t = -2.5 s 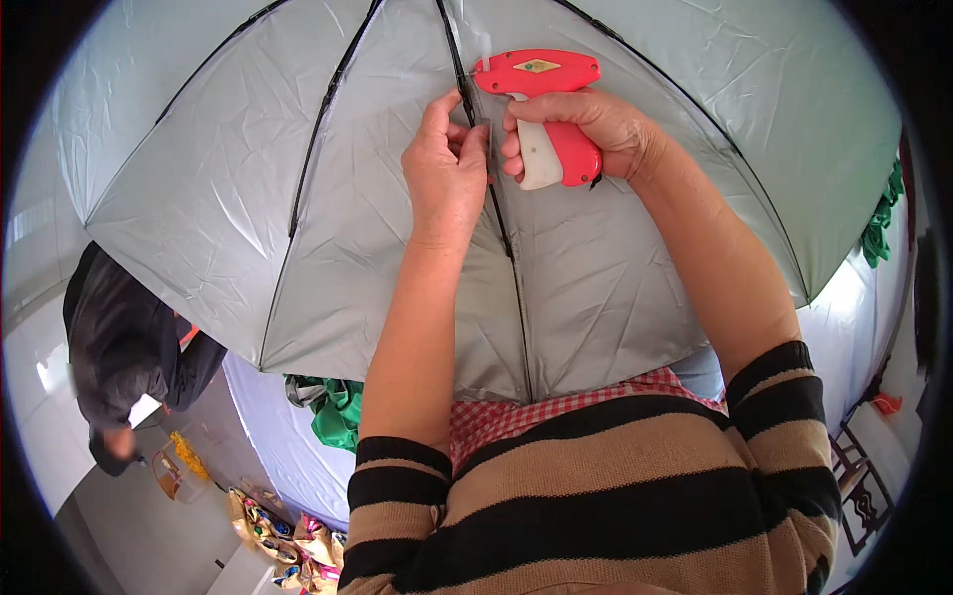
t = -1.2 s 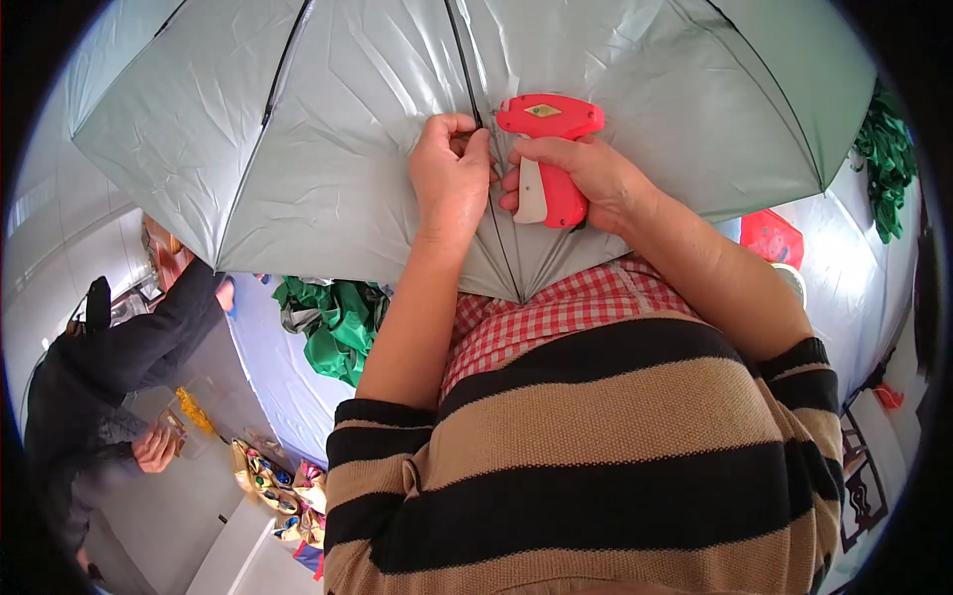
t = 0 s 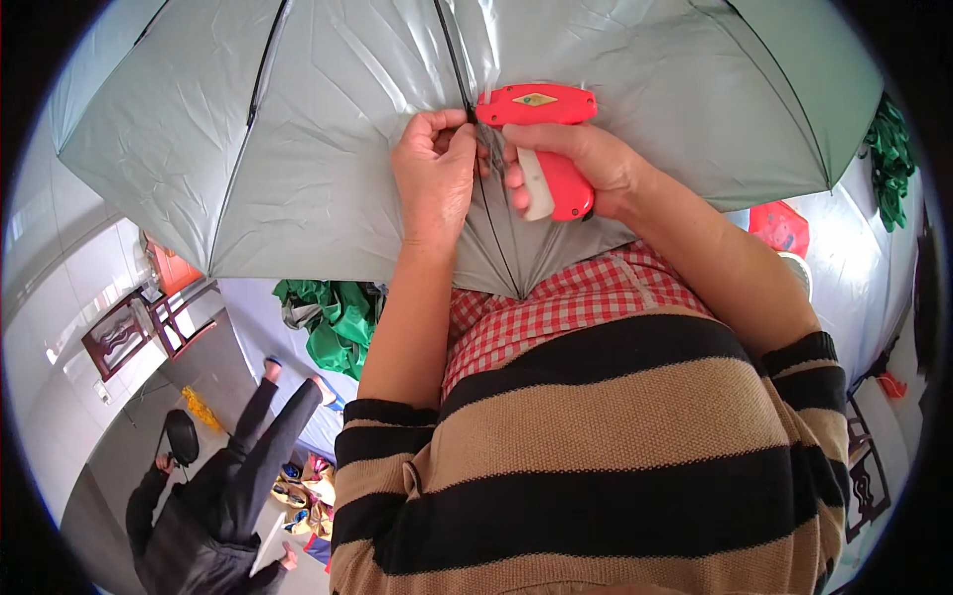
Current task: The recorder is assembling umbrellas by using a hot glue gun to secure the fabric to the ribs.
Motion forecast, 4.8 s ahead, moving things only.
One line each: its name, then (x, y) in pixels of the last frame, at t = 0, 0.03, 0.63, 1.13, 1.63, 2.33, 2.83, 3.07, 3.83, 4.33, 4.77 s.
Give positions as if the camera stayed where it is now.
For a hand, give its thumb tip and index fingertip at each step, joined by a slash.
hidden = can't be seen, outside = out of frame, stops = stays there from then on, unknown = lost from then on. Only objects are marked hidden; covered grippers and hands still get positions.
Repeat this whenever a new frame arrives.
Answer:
green umbrella with silver lining: (454, 97) (456, 95) (483, 51) (470, 30) (467, 28) (465, 30) (475, 30) (470, 65) (464, 85) stops
red and white tagging gun: (545, 146) (547, 147) (610, 74) (549, 5) outside outside outside outside (556, 138) stops
left hand: (469, 125)/(468, 121) (468, 125)/(468, 122) (382, 61)/(318, 24) (462, 20)/outside (466, 22)/outside (468, 16)/outside (468, 19)/outside (470, 30)/(446, 11) (481, 109)/(474, 105) stops
right hand: (511, 135)/(505, 150) (510, 136)/(505, 149) (570, 44)/(559, 64) outside/(504, 2) outside outside outside outside (520, 121)/(513, 128) (524, 125)/(512, 141) (525, 126)/(513, 147)

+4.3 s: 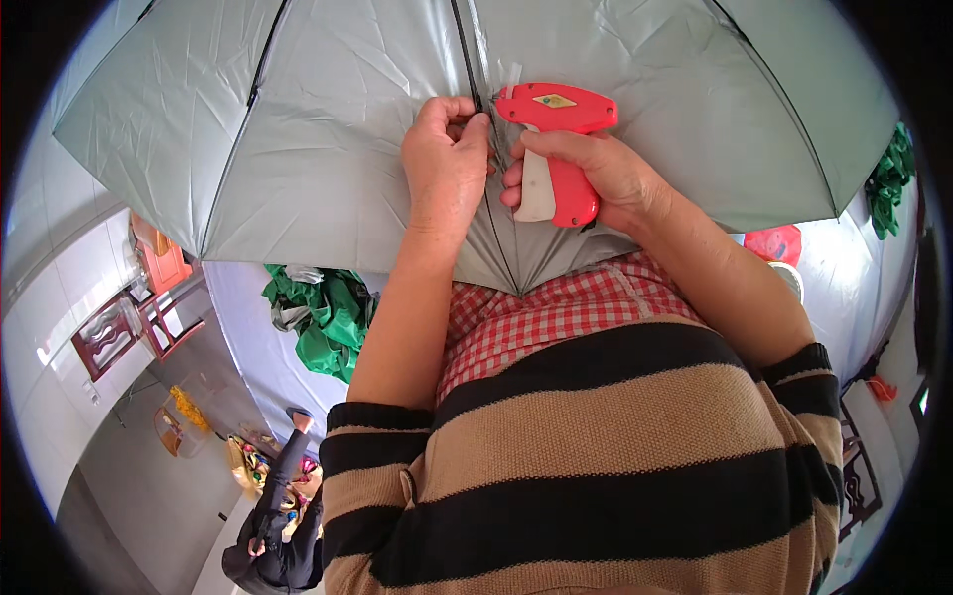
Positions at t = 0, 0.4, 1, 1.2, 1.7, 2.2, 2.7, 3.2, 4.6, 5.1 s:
green umbrella with silver lining: (469, 92) (469, 91) (476, 62) (500, 58) (488, 27) (491, 26) (490, 32) (492, 43) (475, 79) (478, 77)
red and white tagging gun: (557, 149) (557, 149) (580, 114) (629, 90) outside outside outside outside (562, 144) (560, 142)
left hand: (482, 116)/(474, 110) (479, 116)/(474, 109) (400, 116)/(375, 94) (346, 93)/(307, 58) (489, 15)/outside (498, 18)/outside (498, 14)/outside (503, 14)/outside (488, 106)/(482, 101) (484, 105)/(481, 101)
right hand: (525, 134)/(512, 148) (527, 135)/(513, 154) (540, 94)/(524, 112) (597, 58)/(578, 78) outside outside outside outside (530, 128)/(512, 140) (525, 127)/(513, 142)

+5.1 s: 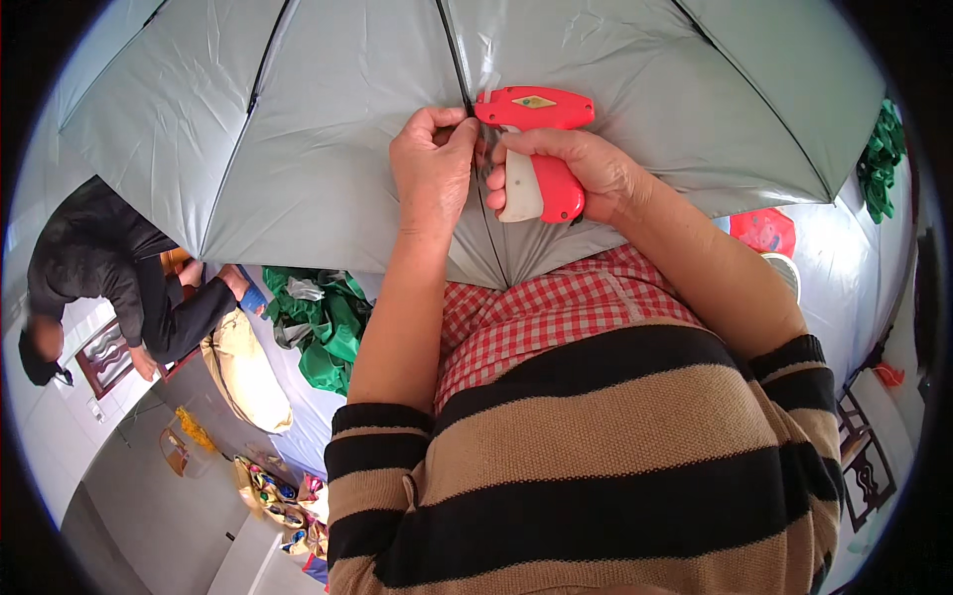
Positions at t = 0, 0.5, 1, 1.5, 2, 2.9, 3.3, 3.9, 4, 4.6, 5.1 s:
green umbrella with silver lining: (462, 92) (446, 65) (462, 47) (453, 46) (451, 50) (449, 68) (444, 92) (443, 107) (444, 109) (442, 110) (450, 90)
red and white tagging gun: (542, 150) (575, 95) (561, 110) (503, 15) (512, 18) outside (546, 184) (527, 165) (526, 164) (528, 161) (516, 156)
left hand: (469, 119)/(466, 116) (331, 124)/(294, 106) (439, 43)/(413, 9) (449, 52)/(422, 7) (452, 52)/(423, 7) (441, 43)/(419, 14) (455, 118)/(436, 117) (452, 132)/(445, 128) (452, 131)/(446, 128) (450, 130)/(445, 126) (441, 137)/(444, 127)
right hand: (507, 138)/(497, 153) (543, 76)/(536, 99) (532, 91)/(527, 103) outside/(461, 7) (469, 1)/(466, 16) outside (512, 164)/(499, 181) (490, 150)/(483, 165) (491, 149)/(482, 164) (490, 148)/(483, 167) (480, 144)/(477, 160)

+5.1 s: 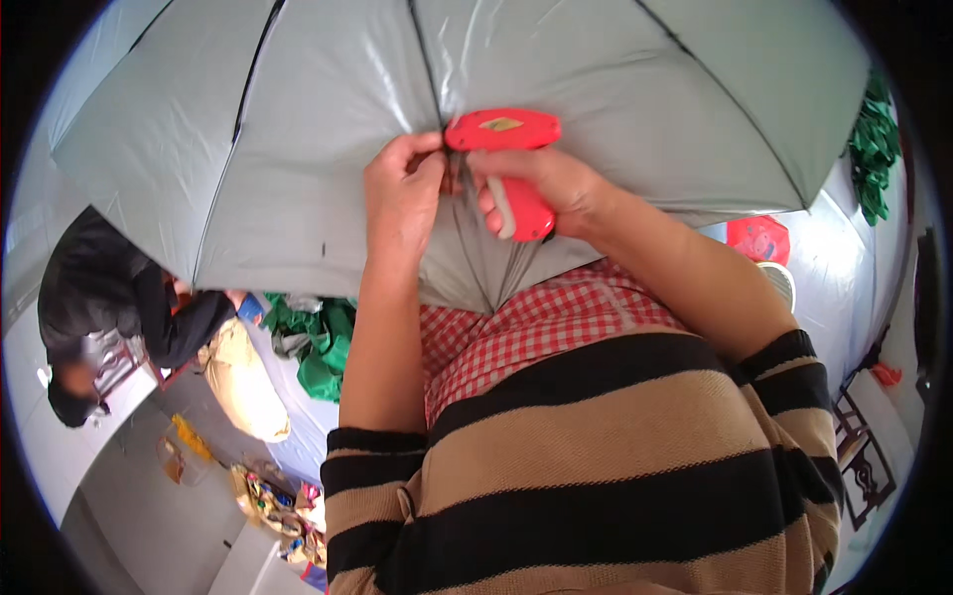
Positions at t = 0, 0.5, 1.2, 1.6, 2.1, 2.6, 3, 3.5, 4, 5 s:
green umbrella with silver lining: (447, 104) (451, 70) (439, 30) outside outside outside hidden hidden hidden hidden
red and white tagging gun: (512, 170) (588, 112) (697, 172) (794, 326) (765, 318) (735, 310) stops
left hand: (438, 151)/(441, 141) (322, 137)/(278, 102) (442, 99)/(405, 59) (481, 151)/(467, 116) (574, 206)/(548, 142) (564, 201)/(546, 143) (558, 201)/(539, 145) (669, 300)/(705, 195) (669, 308)/(685, 317) (719, 271)/(706, 265)
right hand: (477, 160)/(474, 175) (554, 93)/(539, 113) (691, 163)/(631, 156) (777, 292)/(795, 278) (756, 257)/(761, 257) (873, 189)/(857, 182) unknown

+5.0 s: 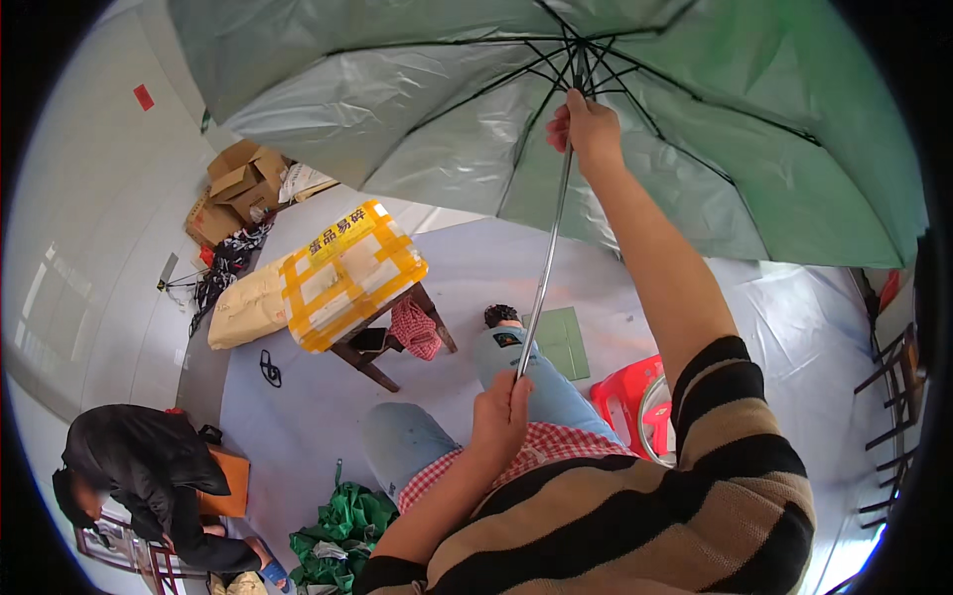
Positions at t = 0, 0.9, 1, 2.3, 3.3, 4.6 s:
green umbrella with silver lining: (573, 97) (640, 256) (644, 252) (616, 231) hidden hidden
left hand: (522, 377)/(527, 384) (475, 362)/(464, 345) (468, 354)/(456, 334) (409, 415)/(384, 406) (389, 469)/(386, 463) (465, 490)/(444, 495)
right hand: (564, 88)/(556, 112) (633, 169)/(626, 162) (636, 162)/(629, 155) (597, 216)/(594, 213) (508, 349)/(494, 330) (532, 347)/(518, 330)

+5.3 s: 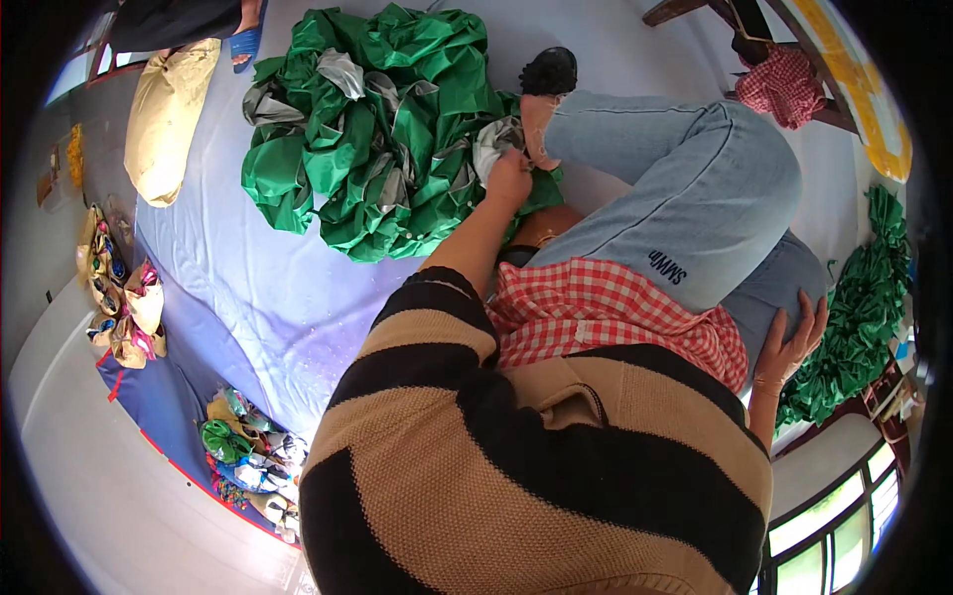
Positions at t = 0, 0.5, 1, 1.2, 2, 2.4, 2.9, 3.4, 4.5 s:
left hand: (525, 169)/(521, 162) (533, 154)/(528, 144) (559, 160)/(538, 135) (559, 165)/(535, 143) (552, 164)/(530, 146) (553, 162)/(525, 137) (551, 163)/(521, 133) (550, 165)/(524, 150) (553, 163)/(521, 154)

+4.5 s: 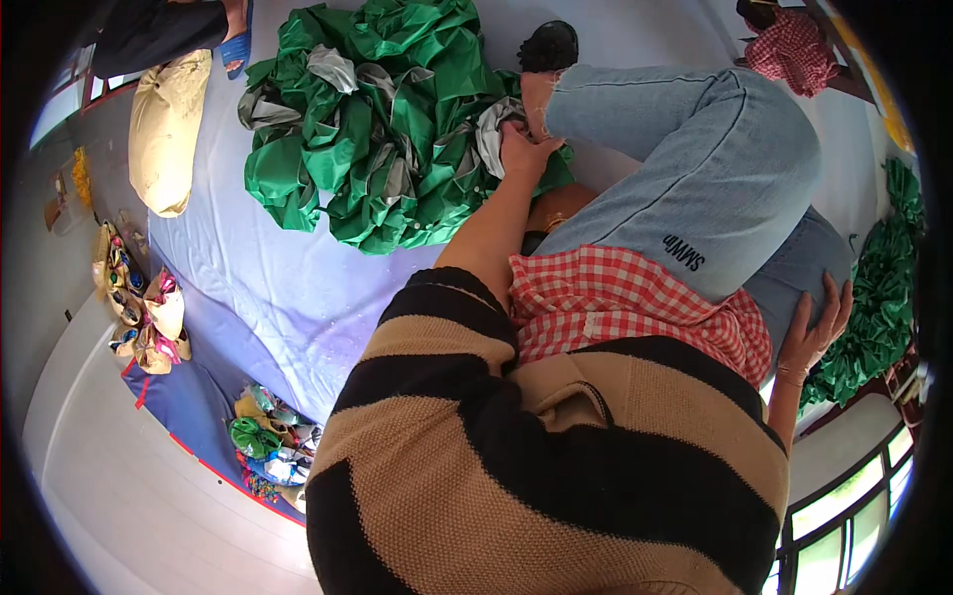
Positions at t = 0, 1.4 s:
left hand: (561, 141)/(528, 133) (542, 134)/(531, 133)

